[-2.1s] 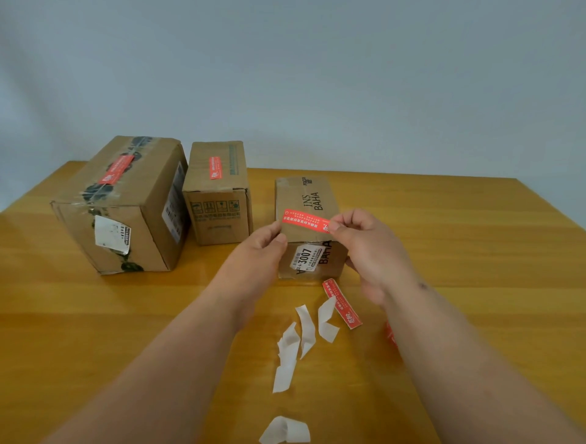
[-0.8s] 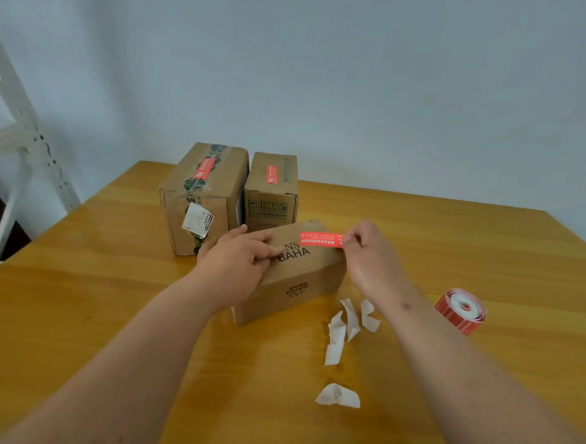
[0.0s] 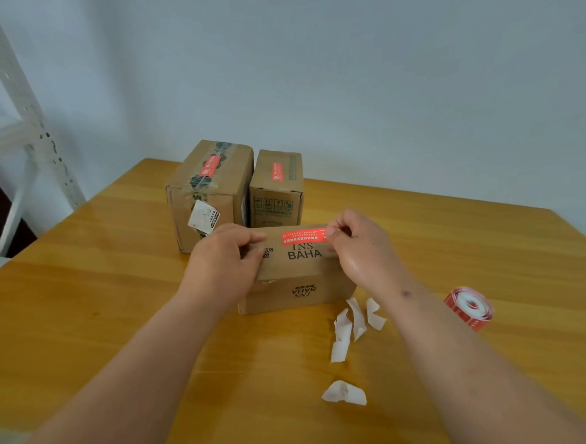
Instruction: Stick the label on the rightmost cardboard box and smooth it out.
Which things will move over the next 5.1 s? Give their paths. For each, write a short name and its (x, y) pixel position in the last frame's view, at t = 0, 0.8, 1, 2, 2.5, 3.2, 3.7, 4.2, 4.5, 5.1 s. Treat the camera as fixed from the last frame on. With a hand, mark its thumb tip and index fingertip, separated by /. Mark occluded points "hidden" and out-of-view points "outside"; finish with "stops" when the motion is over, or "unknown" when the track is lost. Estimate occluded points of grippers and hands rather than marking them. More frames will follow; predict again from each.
red label sticker: (305, 236) (286, 241) (288, 244) (288, 249) (282, 250) stops
left hand: (261, 241)/(265, 234) (268, 232)/(263, 212) (267, 232)/(264, 216) (266, 236)/(269, 241) (269, 238)/(267, 241) (255, 240)/(253, 232) (253, 233)/(252, 223) (261, 245)/(252, 227) (241, 246)/(248, 223) (225, 221)/(227, 231)
right hand: (331, 225)/(326, 234) (302, 226)/(300, 230) (305, 228)/(307, 211) (309, 233)/(302, 235) (298, 237)/(301, 238) (299, 237)/(303, 238) (309, 233)/(306, 227) (304, 242)/(304, 229) (326, 237)/(313, 229) (361, 208)/(354, 234)

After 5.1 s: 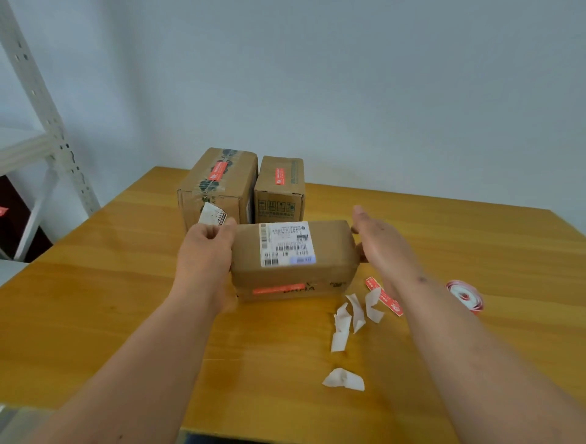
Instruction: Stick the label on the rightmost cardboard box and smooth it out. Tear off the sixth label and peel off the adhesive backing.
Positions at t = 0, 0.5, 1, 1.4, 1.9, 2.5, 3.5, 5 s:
small INS BAHA cardboard box: (294, 260) (287, 276) (306, 273) (292, 273) stops
red label sticker: (385, 297) (385, 297) (385, 297) (385, 297) (395, 286) (354, 294) (365, 285) (368, 289)
left hand: (232, 220)/(234, 230) (238, 253)/(241, 247) (295, 251)/(300, 237) (326, 260)/(332, 249) (329, 269)/(336, 259) (332, 269)/(342, 269) (354, 274)/(356, 272) (353, 277)/(360, 278)
right hand: (356, 207)/(352, 232) (343, 270)/(341, 249) (389, 280)/(374, 266) (377, 302)/(384, 295) (393, 292)/(392, 286) (351, 269)/(347, 264) (350, 264)/(349, 279) (353, 275)/(350, 287)

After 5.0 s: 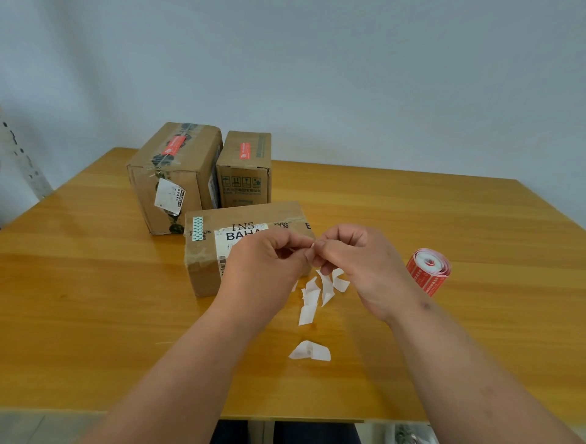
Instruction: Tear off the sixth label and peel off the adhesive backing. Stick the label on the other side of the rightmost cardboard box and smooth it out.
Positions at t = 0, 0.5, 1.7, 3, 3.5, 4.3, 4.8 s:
red label sticker: (311, 249) (311, 248) (283, 225) (275, 229) (252, 222) (231, 194) (240, 190)
white backing paper strip: hidden hidden (320, 254) (328, 286) stops
left hand: (314, 247)/(320, 247) (315, 247)/(321, 247) (259, 211)/(274, 215) (261, 229)/(264, 228) (227, 224)/(231, 199) (217, 197)/(215, 198) (240, 193)/(243, 186)
right hand: (314, 245)/(311, 257) (314, 245)/(309, 257) (338, 262)/(342, 271) (292, 219)/(292, 215) (279, 209)/(276, 213) (256, 182)/(253, 184) (258, 182)/(255, 185)

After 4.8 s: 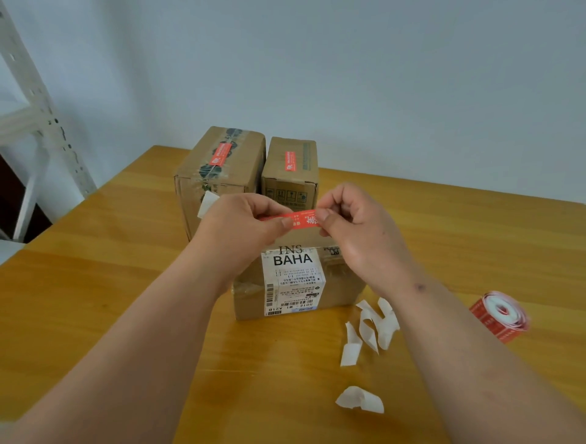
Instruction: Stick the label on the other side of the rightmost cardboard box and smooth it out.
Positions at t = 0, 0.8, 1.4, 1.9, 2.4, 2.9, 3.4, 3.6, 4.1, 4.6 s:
red label sticker: (300, 220) (285, 240) (285, 247) stops
left hand: (296, 218)/(298, 210) (271, 225)/(272, 224) (271, 233)/(267, 229) (270, 233)/(266, 230) (258, 235)/(254, 228) (264, 231)/(261, 225) (289, 244)/(257, 229) (279, 242)/(257, 227) (260, 232)/(258, 224) (257, 240)/(248, 217)
right hand: (316, 207)/(313, 211) (306, 220)/(302, 223) (306, 229)/(303, 235) (307, 233)/(303, 237) (305, 233)/(306, 229) (318, 225)/(315, 218) (296, 239)/(307, 220) (288, 240)/(304, 220) (308, 226)/(311, 223) (284, 262)/(301, 240)

